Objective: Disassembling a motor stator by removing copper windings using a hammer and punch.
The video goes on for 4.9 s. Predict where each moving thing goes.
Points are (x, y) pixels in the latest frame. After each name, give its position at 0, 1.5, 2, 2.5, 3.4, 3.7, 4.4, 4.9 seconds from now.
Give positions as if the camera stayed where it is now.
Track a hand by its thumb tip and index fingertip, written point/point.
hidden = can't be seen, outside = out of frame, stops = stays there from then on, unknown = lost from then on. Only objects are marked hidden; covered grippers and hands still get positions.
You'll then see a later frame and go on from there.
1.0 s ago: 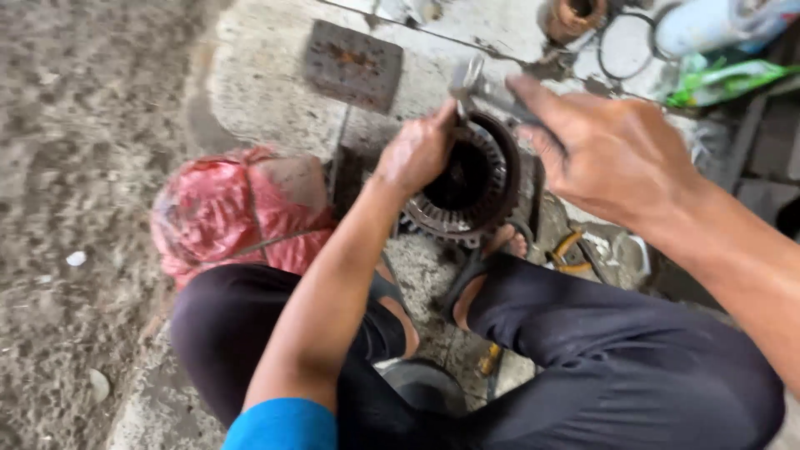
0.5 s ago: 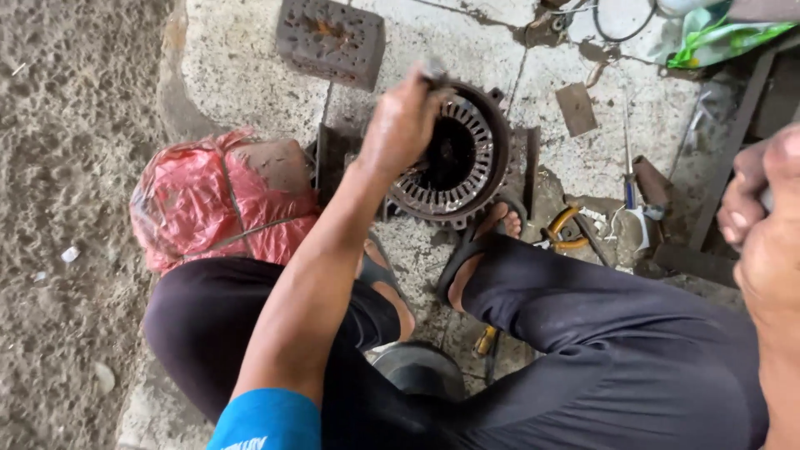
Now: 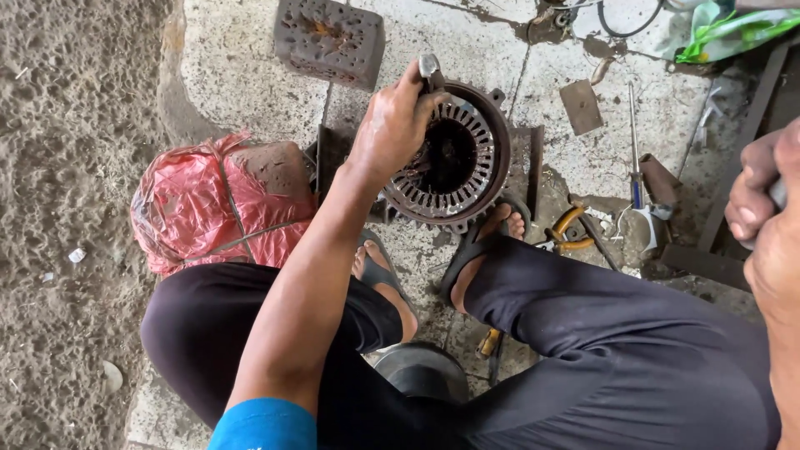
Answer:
steel hammer with metal handle: (778, 195) (490, 74) (661, 31) (704, 49) (776, 80) (764, 67) (719, 74) (722, 77)
steel punch: (431, 77) (449, 99) (449, 91) (389, 60) (439, 67) (444, 75) (447, 84) (427, 74)
left hand: (441, 92)/(432, 60) (441, 104)/(439, 73) (446, 103)/(436, 83) (419, 67)/(419, 61) (447, 93)/(429, 51) (447, 96)/(431, 58) (446, 102)/(435, 68) (441, 96)/(433, 63)
right hand: (792, 135)/(765, 172) (516, 100)/(500, 41) (576, 82)/(568, 61) unknown

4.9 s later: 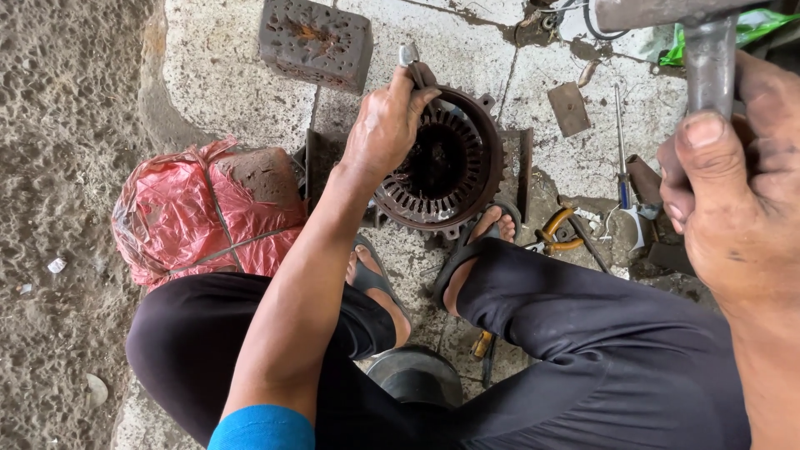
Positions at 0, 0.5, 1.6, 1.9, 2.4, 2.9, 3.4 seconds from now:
steel hammer with metal handle: (710, 69) (685, 75) (485, 76) (477, 79) (572, 40) (776, 58) (741, 52)
steel punch: (414, 70) (431, 74) (434, 90) (433, 86) (447, 87) (426, 82) (423, 96)
left hand: (429, 93)/(419, 59) (434, 99)/(419, 62) (416, 103)/(424, 64) (423, 101)/(426, 72) (430, 109)/(428, 83) (426, 96)/(420, 84) (448, 103)/(431, 96)
right hand: (692, 115)/(692, 42) (664, 124)/(672, 63) (510, 107)/(487, 54) (524, 95)/(495, 40) (574, 96)/(571, 10) (756, 120)/(715, 144) (724, 101)/(717, 55)

